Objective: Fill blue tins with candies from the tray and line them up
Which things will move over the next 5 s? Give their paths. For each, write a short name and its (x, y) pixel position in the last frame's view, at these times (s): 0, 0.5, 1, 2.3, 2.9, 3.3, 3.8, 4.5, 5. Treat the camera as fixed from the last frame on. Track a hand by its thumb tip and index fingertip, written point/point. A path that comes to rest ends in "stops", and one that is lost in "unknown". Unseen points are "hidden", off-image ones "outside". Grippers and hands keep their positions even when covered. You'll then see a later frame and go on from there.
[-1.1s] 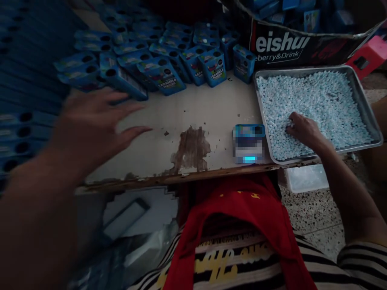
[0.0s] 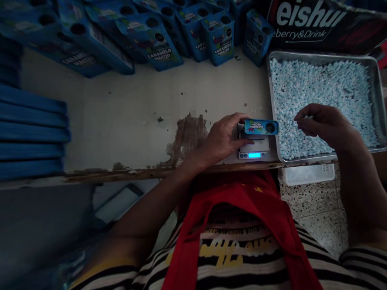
blue candy tin: (260, 128) (259, 128) (290, 102) (256, 131) stops
left hand: (254, 140)/(249, 121) (258, 141)/(253, 126) (276, 93)/(286, 96) (218, 137)/(202, 113) (198, 141)/(180, 117) (211, 139)/(206, 125) (211, 138)/(206, 123) (247, 138)/(245, 112) (252, 139)/(253, 115)

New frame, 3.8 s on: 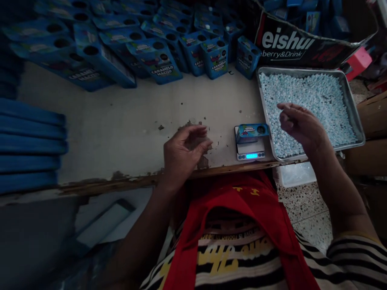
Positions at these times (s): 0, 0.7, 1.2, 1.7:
blue candy tin: (252, 133) (252, 133) (250, 132) (198, 96)
left hand: (211, 142)/(205, 129) (244, 140)/(241, 117) (248, 141)/(248, 120) (206, 105)/(204, 81)
right hand: (276, 107)/(278, 108) (291, 94)/(292, 95) (260, 125)/(264, 125) (284, 109)/(281, 107)

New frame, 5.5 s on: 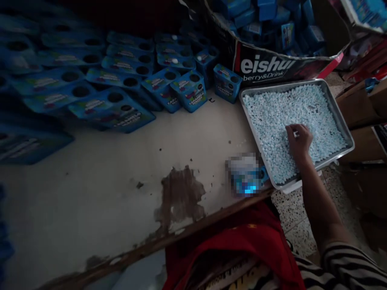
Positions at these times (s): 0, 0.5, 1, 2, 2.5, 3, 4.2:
blue candy tin: (251, 178) (251, 178) (251, 178) (289, 127) (267, 123) (269, 126) (248, 168)
right hand: (289, 127)/(288, 131) (270, 144)/(266, 134) (287, 143)/(290, 138) (278, 116)/(271, 124) unknown

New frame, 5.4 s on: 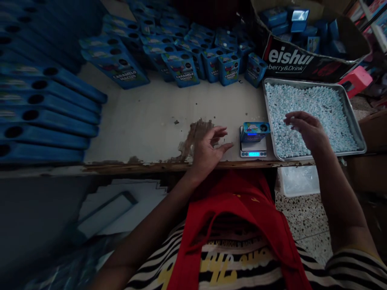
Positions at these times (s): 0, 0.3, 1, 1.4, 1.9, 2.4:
blue candy tin: (255, 130) (259, 126) (264, 110) (259, 129) stops
left hand: (234, 144)/(226, 129) (254, 129)/(254, 121) (258, 115)/(253, 104) (257, 139)/(246, 127) (221, 135)/(208, 117) (223, 140)/(216, 126)
right hand: (288, 121)/(287, 116) (284, 111)/(281, 114) (279, 120)/(279, 115) (283, 122)/(282, 113) (283, 121)/(284, 113) (282, 120)/(285, 118)

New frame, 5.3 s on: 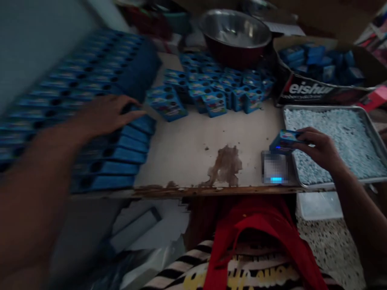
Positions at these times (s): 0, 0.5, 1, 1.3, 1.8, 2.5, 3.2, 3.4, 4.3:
blue candy tin: (136, 117) (154, 118) stops
blue candy tin: (285, 142) (280, 159) (280, 159) (280, 159) (280, 159) (312, 134) (279, 148) (274, 157) (278, 156)
right hand: (294, 146)/(297, 146) (307, 154)/(307, 151) (309, 149)/(308, 145) (323, 143)/(330, 147) (308, 150)/(311, 150) (313, 137)/(310, 140) (309, 143)/(311, 141) (306, 140)/(308, 144) (310, 150)/(310, 151)

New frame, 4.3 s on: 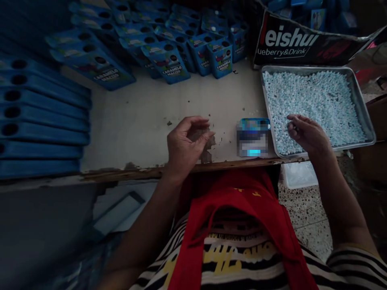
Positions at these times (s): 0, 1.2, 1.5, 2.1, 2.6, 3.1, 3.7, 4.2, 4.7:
blue candy tin: (254, 127) (254, 125) (286, 106) (253, 121) (254, 129) (254, 129) (254, 129) (253, 130) (288, 101)
left hand: (214, 132)/(207, 122) (253, 132)/(249, 121) (281, 107)/(286, 108) (255, 128)/(243, 117) (222, 132)/(206, 116) (184, 128)/(166, 124) (208, 130)/(195, 121) (247, 139)/(237, 123) (290, 104)/(293, 109)
right hand: (288, 117)/(288, 118) (283, 121)/(285, 113) (294, 107)/(288, 110) (288, 116)/(289, 110) (292, 122)/(294, 117) (293, 119)/(296, 116) (294, 116)/(300, 117) (297, 106)/(302, 102) (296, 107)/(292, 108)

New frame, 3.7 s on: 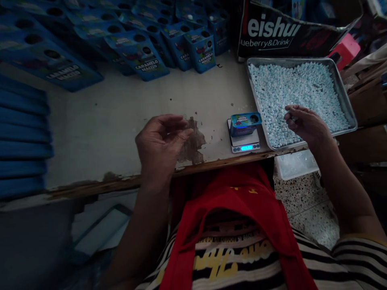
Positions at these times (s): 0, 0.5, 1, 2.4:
blue candy tin: (245, 123) (244, 125) (276, 93) (245, 123)
left hand: (196, 128)/(180, 120) (238, 135)/(227, 118) (278, 95)/(282, 100) (180, 121)/(170, 110)
right hand: (284, 108)/(289, 109) (286, 97)/(290, 93) (284, 99)/(280, 100) (275, 119)/(274, 112)

